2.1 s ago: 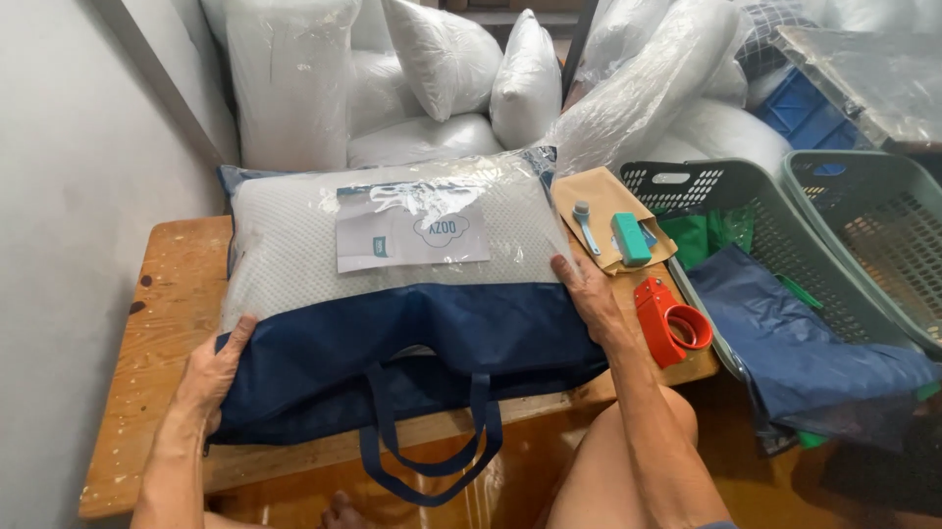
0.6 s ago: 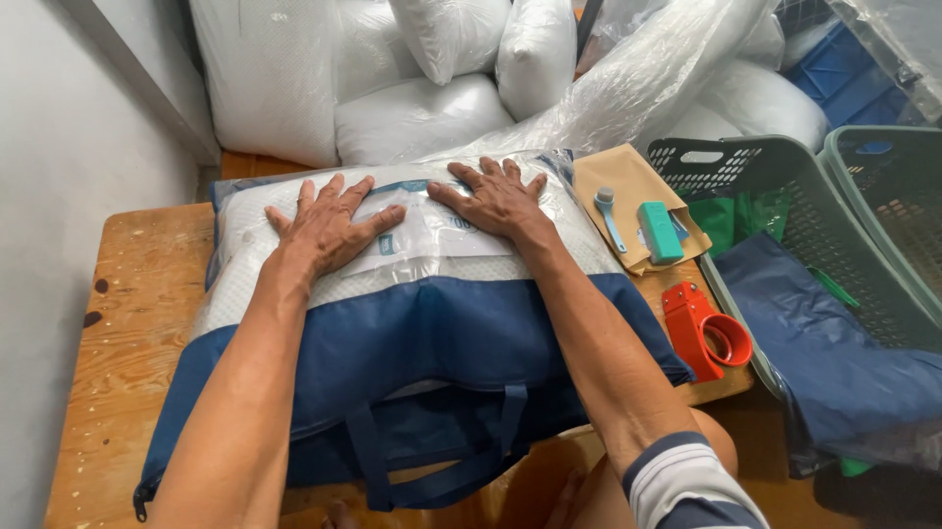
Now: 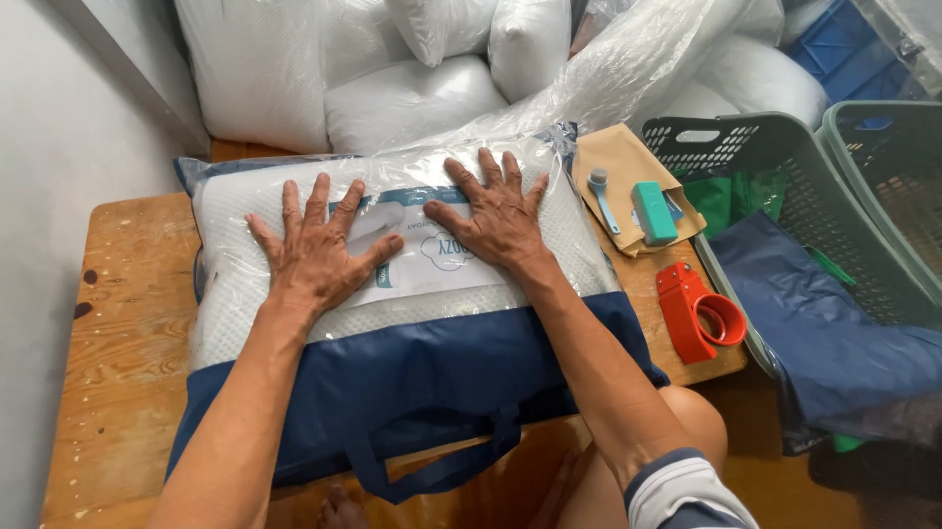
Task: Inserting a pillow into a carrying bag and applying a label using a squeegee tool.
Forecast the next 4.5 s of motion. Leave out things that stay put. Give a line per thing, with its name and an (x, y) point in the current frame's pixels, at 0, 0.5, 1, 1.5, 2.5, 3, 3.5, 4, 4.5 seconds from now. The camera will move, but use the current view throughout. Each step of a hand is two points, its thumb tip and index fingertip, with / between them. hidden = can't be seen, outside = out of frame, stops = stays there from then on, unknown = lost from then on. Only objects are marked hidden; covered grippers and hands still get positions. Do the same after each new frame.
left hand: (404, 232)/(362, 185) (404, 260)/(320, 186) (267, 330)/(200, 295) (174, 472)/(181, 457) (183, 477)/(185, 457) (171, 472)/(171, 457) (168, 462)/(151, 458) (193, 463)/(138, 490) (343, 412)/(339, 418)
right hand: (426, 203)/(447, 164) (415, 241)/(447, 158) (381, 325)/(397, 248) (208, 524)/(214, 518) (206, 493)/(226, 492) (271, 475)/(283, 476) (355, 455)/(366, 463) (391, 428)/(398, 425) (384, 452)/(353, 456)

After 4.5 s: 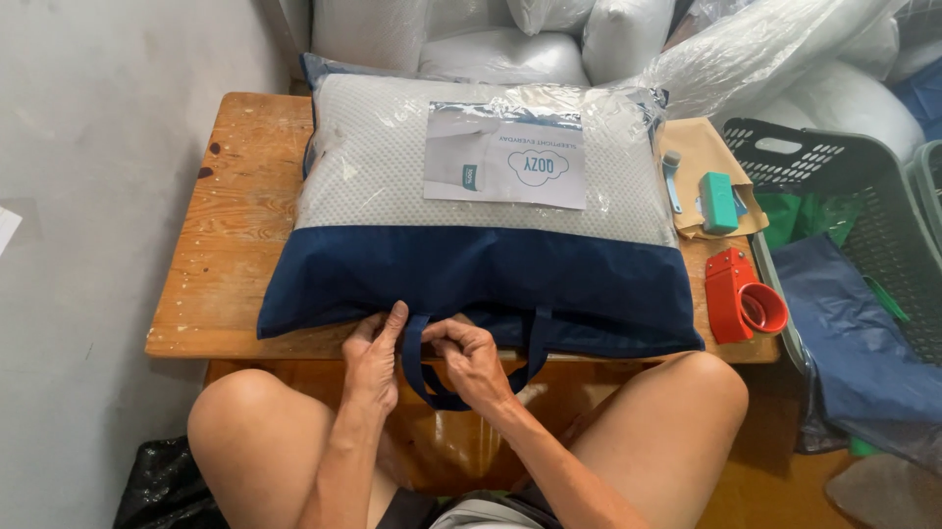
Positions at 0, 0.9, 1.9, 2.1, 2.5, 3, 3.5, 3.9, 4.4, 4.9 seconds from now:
white pillow in navy and clear carrying bag: (486, 204) (485, 213) (481, 210) (481, 208) (485, 215) (478, 219) (472, 218) (468, 213) stops
left hand: (406, 302)/(397, 312) (395, 314)/(392, 333) (481, 351)/(467, 352) (514, 318)/(514, 331) (519, 320)/(510, 350) (513, 321)/(517, 338) (509, 316)/(491, 355) (499, 313)/(492, 343) (550, 352)/(537, 366) (580, 305)/(559, 322)
right hand: (437, 340)/(412, 334) (440, 330)/(438, 337) (584, 324)/(571, 317) (561, 330)/(552, 321) (518, 346)/(542, 342) (548, 344)/(547, 341) (608, 343)/(606, 345) (667, 354)/(661, 351) (603, 340)/(621, 323) (602, 328)/(604, 328)

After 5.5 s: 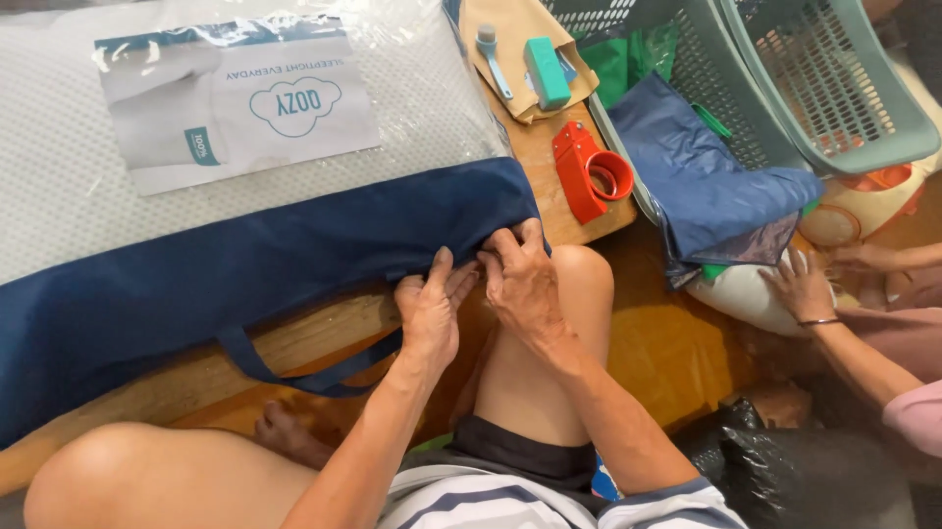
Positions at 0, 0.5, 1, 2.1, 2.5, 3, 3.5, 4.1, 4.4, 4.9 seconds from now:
white pillow in navy and clear carrying bag: (247, 176) (253, 181) (250, 179) (275, 161) (285, 193) (301, 202) (298, 195) (297, 201) (293, 203) (288, 203)
teal block-shaped squeegee brush: (546, 72) (546, 72) (546, 72) (561, 69) (516, 136) (520, 177) (577, 232) (515, 232) (535, 234) (558, 223)
left hand: (448, 248)/(446, 259) (427, 246)/(432, 257) (296, 154)/(229, 112) (431, 158)/(390, 46) (440, 180)/(404, 82) (442, 190)/(417, 90) stops
right hand: (479, 253)/(488, 252) (555, 262)/(558, 257) (449, 149)/(469, 88) (561, 77)/(580, 60) (511, 149)/(528, 90) (509, 189)/(531, 148) (560, 246)/(580, 204) (536, 237)/(508, 223) (559, 240)/(524, 224) (575, 235)/(565, 194)

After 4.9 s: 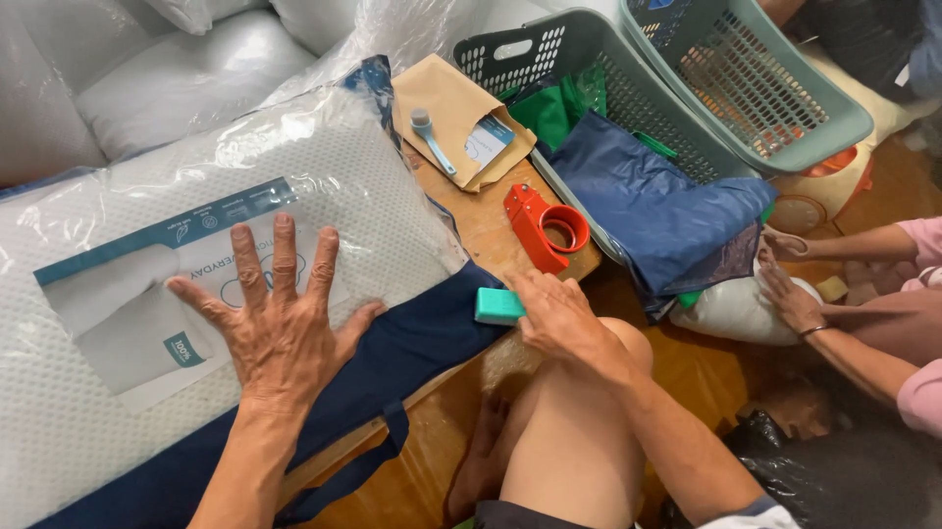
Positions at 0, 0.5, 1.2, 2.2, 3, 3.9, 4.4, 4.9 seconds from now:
teal block-shaped squeegee brush: (508, 307) (483, 275) (407, 313) (416, 345) (355, 407) (260, 431) (241, 486) (249, 514)
left hand: (384, 306)/(332, 221) (385, 309)/(335, 223) (373, 296)/(334, 227) (360, 299)/(330, 230) (260, 349)/(177, 252) (231, 332)/(169, 254) (218, 321)/(181, 260) (224, 327)/(157, 258)
right hand: (528, 311)/(510, 273) (486, 286)/(484, 256) (422, 319)/(407, 297) (440, 353)/(415, 325) (389, 409)/(346, 384) (292, 420)/(257, 413) (289, 478)/(231, 461) (287, 505)/(254, 489)

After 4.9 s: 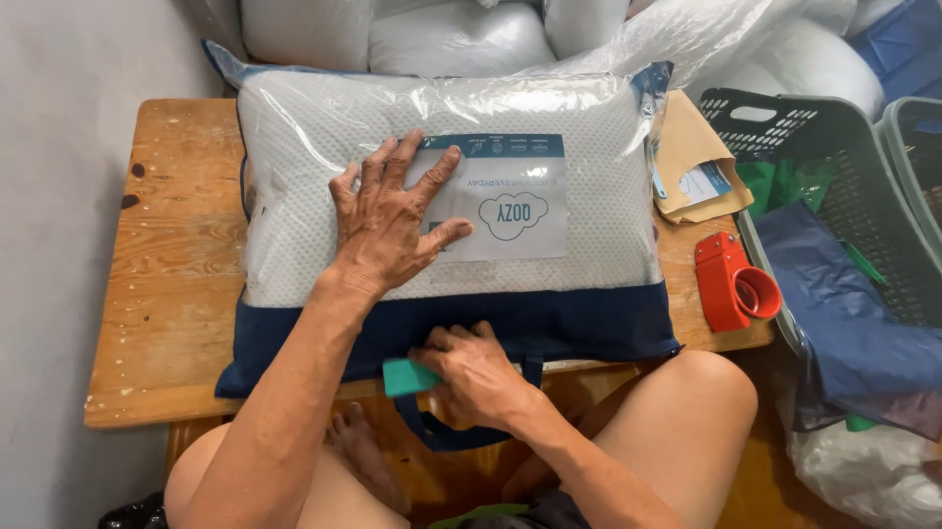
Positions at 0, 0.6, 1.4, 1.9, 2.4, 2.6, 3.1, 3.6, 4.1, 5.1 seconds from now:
teal block-shaped squeegee brush: (418, 375) (367, 345) (301, 397) (254, 391) (207, 386) (188, 384) (228, 362) (276, 336) (293, 394) (383, 311)
left hand: (473, 224)/(455, 154) (405, 211)/(404, 145) (399, 224)/(375, 150) (401, 218)/(378, 141) (391, 216)/(379, 140) (389, 220)/(377, 143) (383, 225)/(369, 144) stops
right hand: (435, 387)/(420, 361) (376, 358)/(363, 332) (307, 404)/(296, 374) (243, 415)/(254, 401) (259, 373)/(264, 378) (228, 379)/(239, 384) (231, 380)/(237, 375) (274, 351)/(245, 326) (312, 401)/(299, 372) (399, 327)/(383, 300)

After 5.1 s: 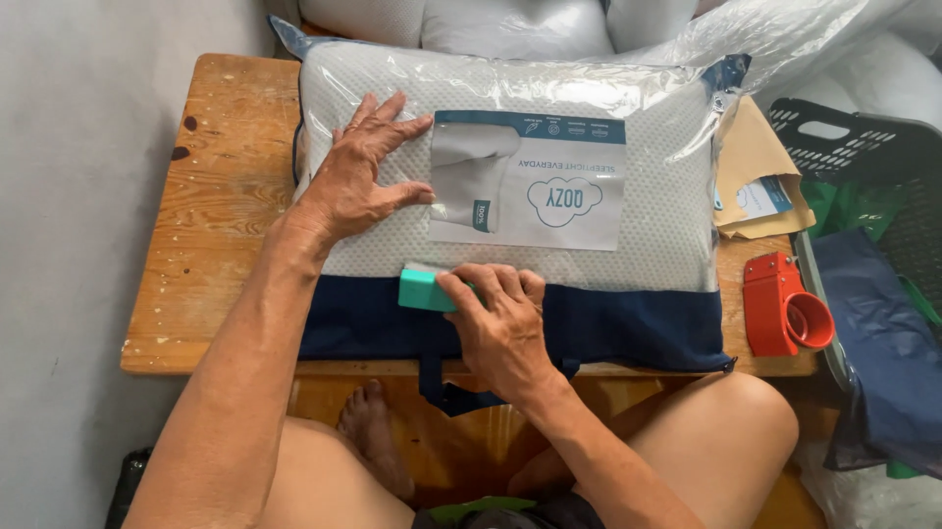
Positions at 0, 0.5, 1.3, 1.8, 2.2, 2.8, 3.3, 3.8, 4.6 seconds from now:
teal block-shaped squeegee brush: (433, 291) (431, 379) (488, 375) (534, 314) (565, 336) (593, 342) (628, 345) (680, 280) (730, 315)
left hand: (435, 204)/(431, 122) (481, 230)/(430, 122) (484, 233)/(441, 106) (488, 229)/(496, 135) (539, 245)/(496, 140) (544, 242)/(493, 115) (549, 242)/(498, 127) (551, 240)/(498, 120) (543, 245)/(505, 121)
right hand: (446, 309)/(436, 280) (456, 394)/(435, 358) (515, 385)/(490, 349) (542, 325)/(538, 300) (588, 353)/(573, 321) (616, 347)/(599, 328) (651, 356)/(633, 331) (659, 290)/(727, 260) (709, 318)/(765, 287)

